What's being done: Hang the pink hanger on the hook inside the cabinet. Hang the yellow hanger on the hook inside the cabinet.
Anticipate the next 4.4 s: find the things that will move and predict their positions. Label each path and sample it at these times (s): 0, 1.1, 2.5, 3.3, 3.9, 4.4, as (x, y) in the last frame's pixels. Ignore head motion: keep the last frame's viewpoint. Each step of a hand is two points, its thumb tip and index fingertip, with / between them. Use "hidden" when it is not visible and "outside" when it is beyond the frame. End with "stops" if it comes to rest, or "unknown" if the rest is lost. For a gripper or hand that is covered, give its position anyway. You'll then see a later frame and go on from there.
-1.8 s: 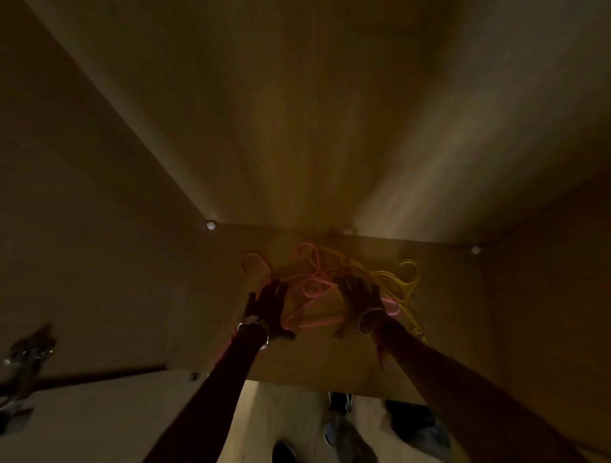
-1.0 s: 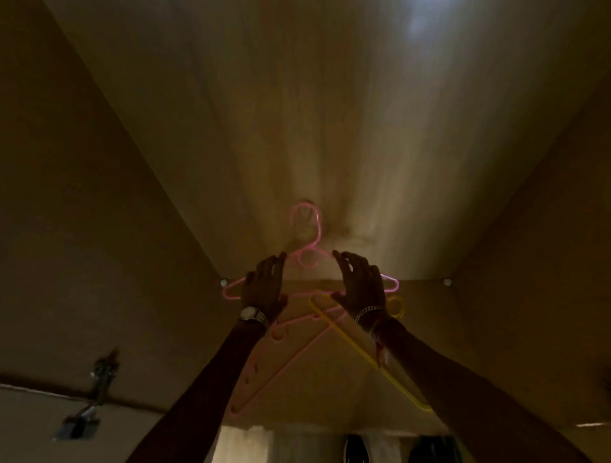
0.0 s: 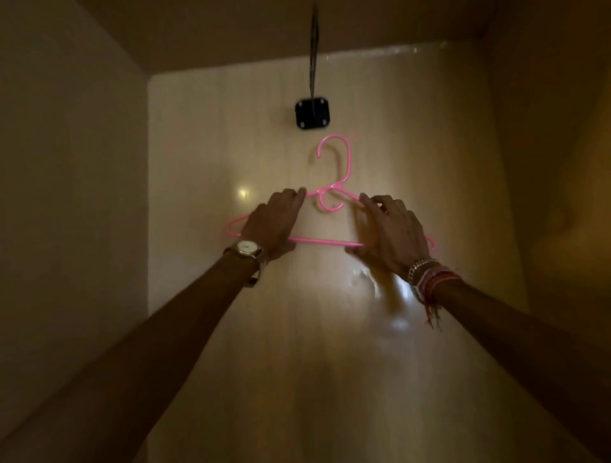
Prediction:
pink plastic hanger: (330, 217) (313, 166) hidden hidden hidden (317, 191)
left hand: (291, 242)/(301, 186) (275, 177)/(290, 124) outside outside outside outside/(250, 450)
right hand: (349, 251)/(364, 196) (323, 197)/(345, 149) outside outside outside outside

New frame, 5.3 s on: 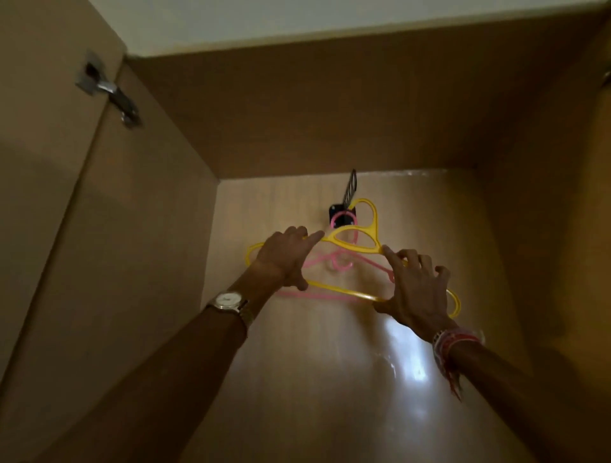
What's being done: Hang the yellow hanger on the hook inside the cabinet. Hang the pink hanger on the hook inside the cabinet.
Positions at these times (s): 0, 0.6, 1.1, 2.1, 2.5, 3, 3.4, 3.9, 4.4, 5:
pink plastic hanger: outside outside outside outside outside outside outside (353, 432) (370, 287) (349, 257)
left hand: (304, 287)/(320, 229) (307, 298)/(308, 241) (303, 417)/(323, 374) unknown
right hand: (371, 304)/(385, 245) (368, 306)/(375, 245) (333, 388)/(367, 321) outside unknown

